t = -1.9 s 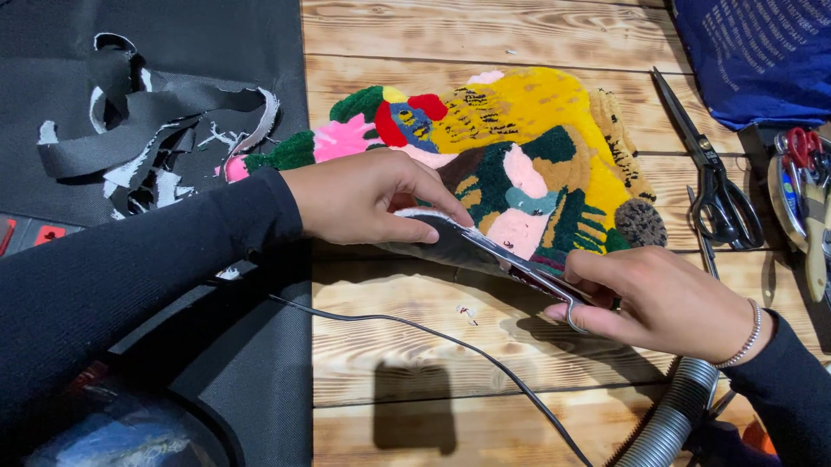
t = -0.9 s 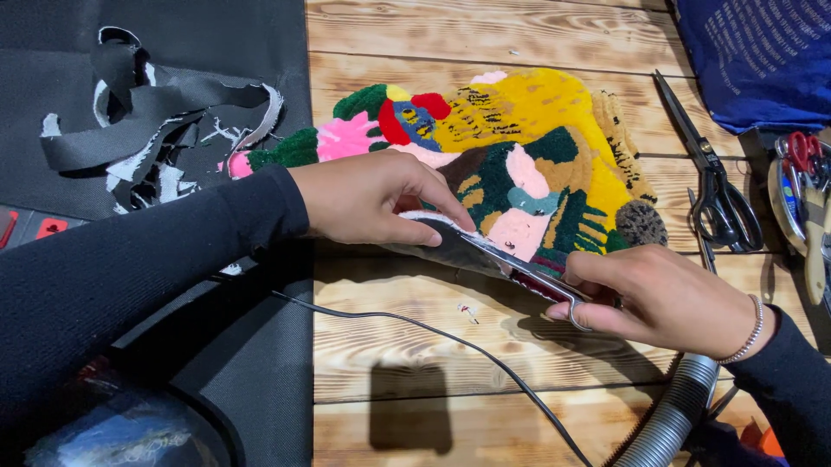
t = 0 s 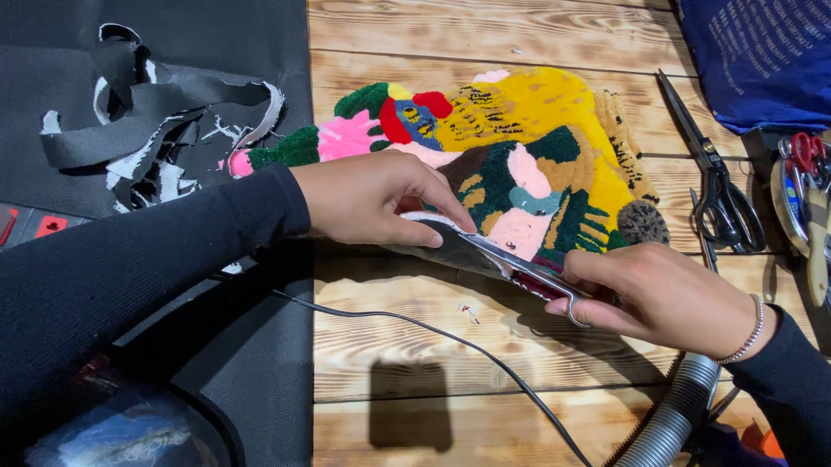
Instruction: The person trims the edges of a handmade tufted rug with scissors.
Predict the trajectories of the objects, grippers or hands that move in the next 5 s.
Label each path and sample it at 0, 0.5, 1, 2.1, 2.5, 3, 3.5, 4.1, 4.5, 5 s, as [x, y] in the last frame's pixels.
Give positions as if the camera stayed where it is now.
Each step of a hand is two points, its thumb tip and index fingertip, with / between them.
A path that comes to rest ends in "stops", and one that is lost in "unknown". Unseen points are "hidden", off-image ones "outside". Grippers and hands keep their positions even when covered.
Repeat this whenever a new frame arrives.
left hand: [437, 249]/[468, 235] [436, 251]/[469, 235] [437, 248]/[468, 232] [435, 254]/[456, 237] stops

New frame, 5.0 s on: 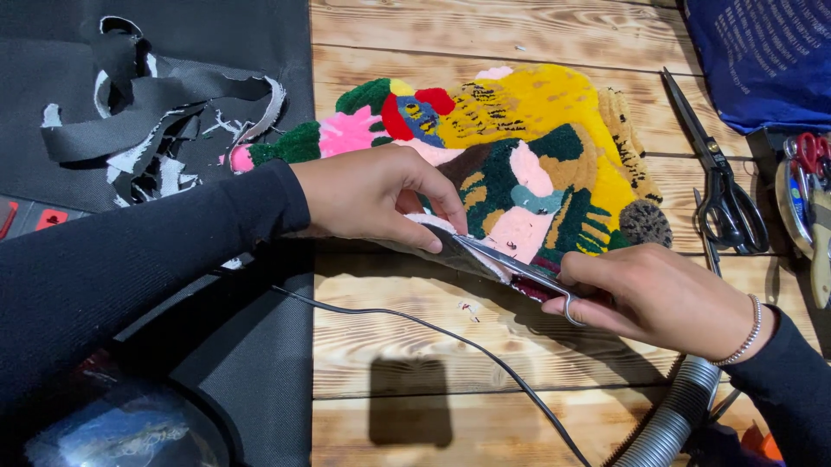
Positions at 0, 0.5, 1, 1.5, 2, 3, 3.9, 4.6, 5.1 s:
left hand: [435, 254]/[456, 237] [433, 255]/[456, 238] [434, 254]/[455, 237] [435, 251]/[453, 232] [435, 259]/[443, 243] stops

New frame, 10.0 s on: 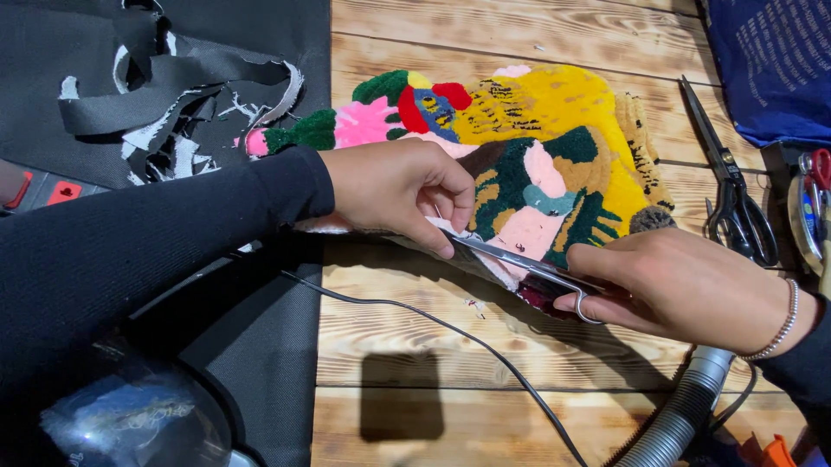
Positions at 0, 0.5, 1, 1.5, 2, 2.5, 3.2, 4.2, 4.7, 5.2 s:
silver scissors: [530, 265] [532, 268] [539, 267] [541, 264] [549, 247] [660, 235] [606, 308] [594, 315] [588, 303] [595, 292]
colorful tufted rug: [506, 174] [503, 176] [503, 176] [504, 177] [503, 177] [559, 180] [531, 207] [543, 207] [538, 196] [537, 190]
left hand: [445, 261]/[446, 238] [444, 260]/[446, 235] [444, 260]/[446, 238] [444, 261]/[447, 236] [450, 248]/[450, 218] [488, 258]/[463, 218] [441, 272]/[465, 247] [453, 263]/[502, 252] [455, 262]/[504, 246] [463, 251]/[500, 231]
right hand: [567, 319]/[585, 285] [571, 323]/[583, 289] [579, 315]/[593, 288] [579, 309]/[589, 278] [561, 318]/[577, 262] [613, 267]/[640, 254] [619, 373]/[626, 323] [621, 369]/[636, 318] [627, 358]/[628, 302] [622, 346]/[626, 296]

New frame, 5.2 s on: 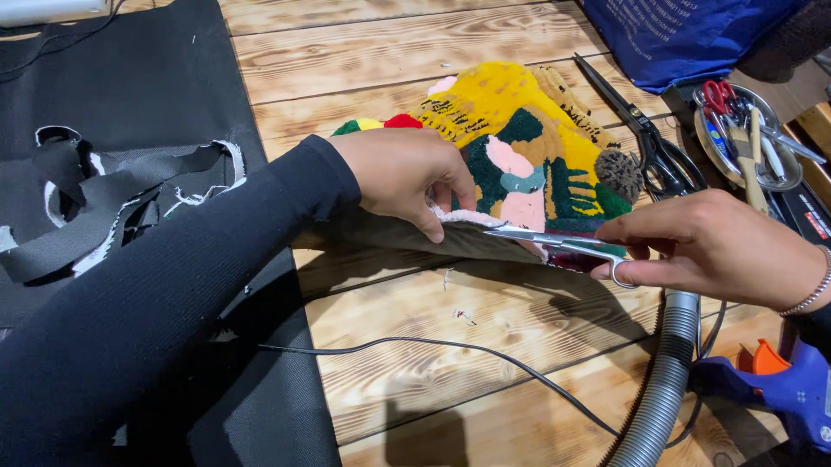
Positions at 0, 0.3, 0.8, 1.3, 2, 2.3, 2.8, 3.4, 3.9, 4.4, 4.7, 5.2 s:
silver scissors: [566, 243] [574, 241] [575, 243] [576, 242] [574, 241] [576, 243] [575, 247] [572, 249] [570, 274] stops
left hand: [435, 242]/[463, 213] [438, 241]/[462, 212] [441, 242]/[462, 217] [438, 242]/[461, 224] [440, 241]/[462, 223] [439, 243]/[462, 225] [442, 244]/[466, 220] [454, 244]/[486, 224] [450, 255]/[482, 241] stops
right hand: [606, 283]/[594, 237] [623, 280]/[606, 234] [636, 279]/[614, 244] [623, 282]/[608, 245] [623, 284]/[604, 243] [629, 288]/[609, 246] [625, 289]/[608, 251] [617, 293]/[601, 252] [624, 310]/[607, 276] [619, 317]/[599, 281] [616, 312]/[599, 280] [622, 317]/[605, 285]

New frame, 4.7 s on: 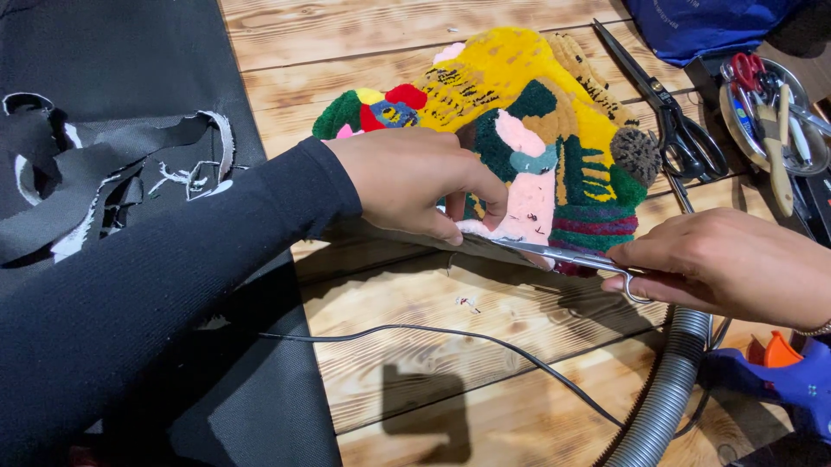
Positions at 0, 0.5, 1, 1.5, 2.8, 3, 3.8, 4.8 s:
silver scissors: [571, 257] [574, 260] [576, 257] [573, 251] [575, 245] [583, 245] [579, 243] [577, 250]
right hand: [623, 301]/[606, 268] [628, 307]/[611, 272] [629, 307]/[616, 265] [631, 296]/[608, 255] [623, 284]/[619, 245] [644, 279]/[628, 243] [636, 281]/[624, 251] [634, 296]/[606, 264]

